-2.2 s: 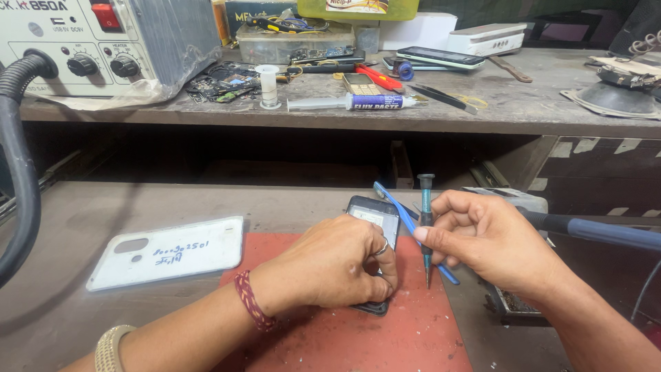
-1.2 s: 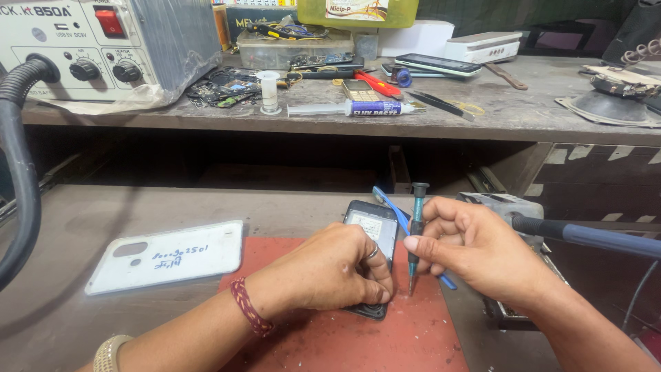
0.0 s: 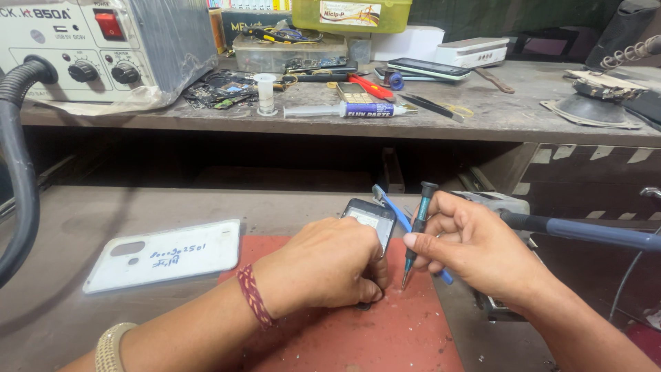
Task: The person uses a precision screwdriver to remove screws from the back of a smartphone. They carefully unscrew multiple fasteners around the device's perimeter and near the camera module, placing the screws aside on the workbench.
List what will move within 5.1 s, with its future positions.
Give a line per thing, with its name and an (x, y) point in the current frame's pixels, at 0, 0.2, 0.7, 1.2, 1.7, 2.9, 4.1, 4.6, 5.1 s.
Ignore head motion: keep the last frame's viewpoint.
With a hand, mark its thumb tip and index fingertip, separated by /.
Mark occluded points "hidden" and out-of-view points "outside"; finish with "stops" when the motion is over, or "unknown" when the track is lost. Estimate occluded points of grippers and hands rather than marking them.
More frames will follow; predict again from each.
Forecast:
teal and black precision screwdriver: (416, 234) (415, 232) (412, 230) (408, 231) (401, 236) (407, 233) (408, 232) (404, 234) (401, 238)
left hand: (371, 297)/(379, 291) (374, 296)/(381, 298) (368, 281)/(376, 277) (371, 288)/(375, 285) (370, 295)/(370, 297) (367, 289)/(372, 288) (365, 293)/(370, 284) (362, 290)/(372, 282) (360, 279)/(365, 273)
right hand: (404, 235)/(413, 235) (401, 234)/(411, 234) (401, 231)/(406, 229) (397, 232)/(401, 230) (391, 239)/(396, 236) (396, 234)/(401, 232) (396, 232)/(401, 230) (394, 236)/(398, 233) (391, 242)/(396, 236)

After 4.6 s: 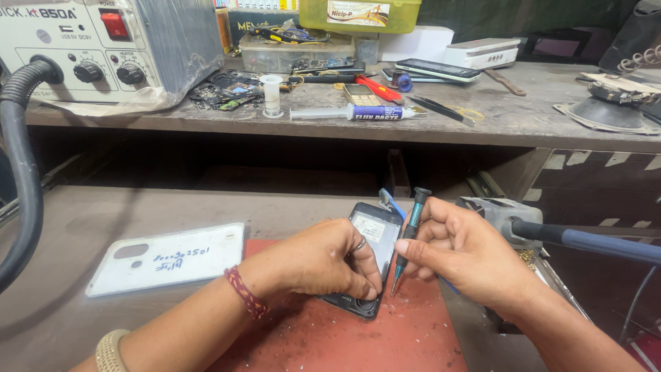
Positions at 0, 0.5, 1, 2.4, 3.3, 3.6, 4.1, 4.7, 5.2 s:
teal and black precision screwdriver: (408, 240) (405, 244) (399, 254) (400, 258) (353, 246) (313, 259) (302, 271) (335, 242) (384, 215)
left hand: (364, 297)/(374, 289) (363, 286)/(368, 279) (362, 290)/(365, 283) (366, 288)/(371, 281) (279, 293)/(288, 283) (243, 346)/(258, 336) (271, 332)/(277, 331) (299, 298)/(300, 291) (362, 278)/(365, 273)
right hand: (398, 242)/(402, 239) (394, 248)/(399, 242) (389, 255)/(391, 251) (393, 268)/(386, 248) (349, 257)/(352, 250) (311, 271)/(315, 263) (289, 282)/(291, 272) (330, 252)/(332, 251) (383, 225)/(382, 217)

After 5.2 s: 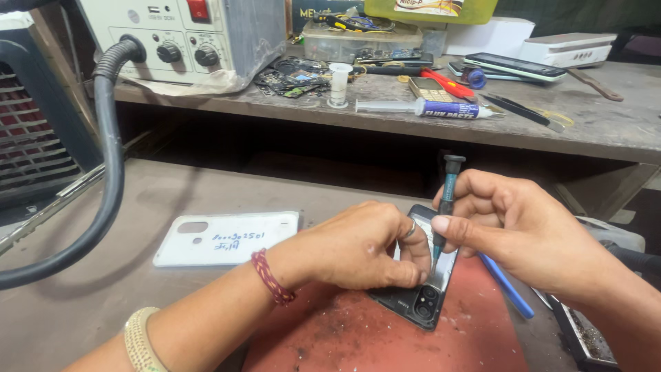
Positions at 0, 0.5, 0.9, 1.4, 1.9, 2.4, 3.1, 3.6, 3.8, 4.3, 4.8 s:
teal and black precision screwdriver: (442, 216) (454, 211) (449, 184) (440, 184) (431, 188) (424, 203) (423, 220) (424, 203) (428, 201) (426, 202) (419, 199)
black smartphone with back cover off: (419, 266) (419, 266) (419, 266) (419, 266) (419, 266) (408, 283) (398, 305) (400, 291) stops
left hand: (413, 282)/(416, 276) (401, 237)/(398, 243) (404, 210)/(402, 218) (401, 208)/(399, 215) (402, 215)/(399, 224) (406, 225)/(403, 233) (412, 240)/(412, 245) (395, 246)/(402, 248) (399, 247)/(406, 249) (397, 247)/(404, 244) (398, 253)/(403, 249)
right hand: (440, 227)/(439, 217) (450, 223)/(453, 218) (440, 195)/(446, 187) (430, 185)/(438, 176) (419, 190)/(428, 175) (414, 204)/(418, 184) (416, 221)/(409, 206) (419, 211)/(420, 203) (421, 208)/(422, 201) (422, 210)/(424, 204) (415, 207)/(413, 201)

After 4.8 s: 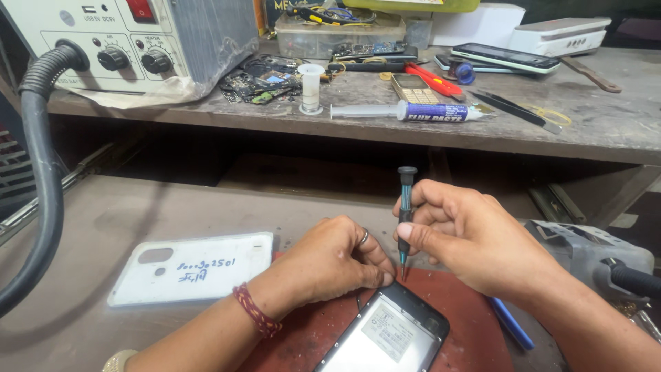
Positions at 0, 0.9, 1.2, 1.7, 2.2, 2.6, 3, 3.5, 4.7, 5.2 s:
teal and black precision screwdriver: (405, 223) (402, 219) (405, 220) (405, 222) (399, 229) (402, 231) (404, 228) (414, 223) stops
left hand: (385, 282)/(390, 277) (389, 277)/(393, 270) (388, 280)/(393, 270) (386, 271)/(392, 269) (380, 289)/(383, 279) (377, 267)/(388, 265) (373, 277)/(379, 270) (382, 267)/(386, 268) (382, 280)/(382, 274) (383, 283)/(387, 273)
right hand: (401, 232)/(399, 225) (397, 225)/(390, 213) (402, 230)/(398, 215) (397, 229)/(393, 217) (399, 241)/(389, 225) (393, 249)/(394, 233) (392, 242)/(401, 228) (405, 236)/(413, 219) (412, 229)/(420, 216) (408, 231)/(416, 217)

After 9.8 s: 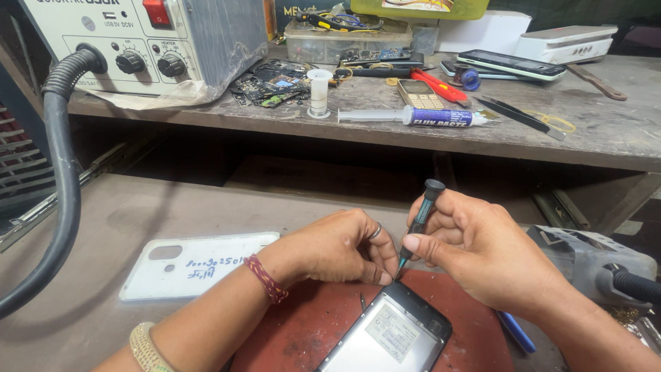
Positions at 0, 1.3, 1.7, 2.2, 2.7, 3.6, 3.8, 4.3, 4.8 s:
teal and black precision screwdriver: (415, 229) (404, 238) (404, 235) (407, 239) (402, 239) (398, 237) (402, 239) stops
left hand: (385, 284)/(391, 278) (428, 223)/(424, 199) (422, 221)/(431, 192) (418, 218)/(429, 207) (422, 222)/(424, 209) (420, 217)/(410, 182) (423, 222)/(411, 202) (417, 213)/(411, 197) (423, 223)/(404, 207)
right hand: (406, 239)/(408, 223) (395, 257)/(408, 244) (403, 254)/(395, 245) (404, 257)/(387, 248) (404, 258)/(389, 244) (396, 261)/(398, 252) (400, 255)/(384, 240) (402, 260)/(412, 241) (400, 259)/(392, 235)

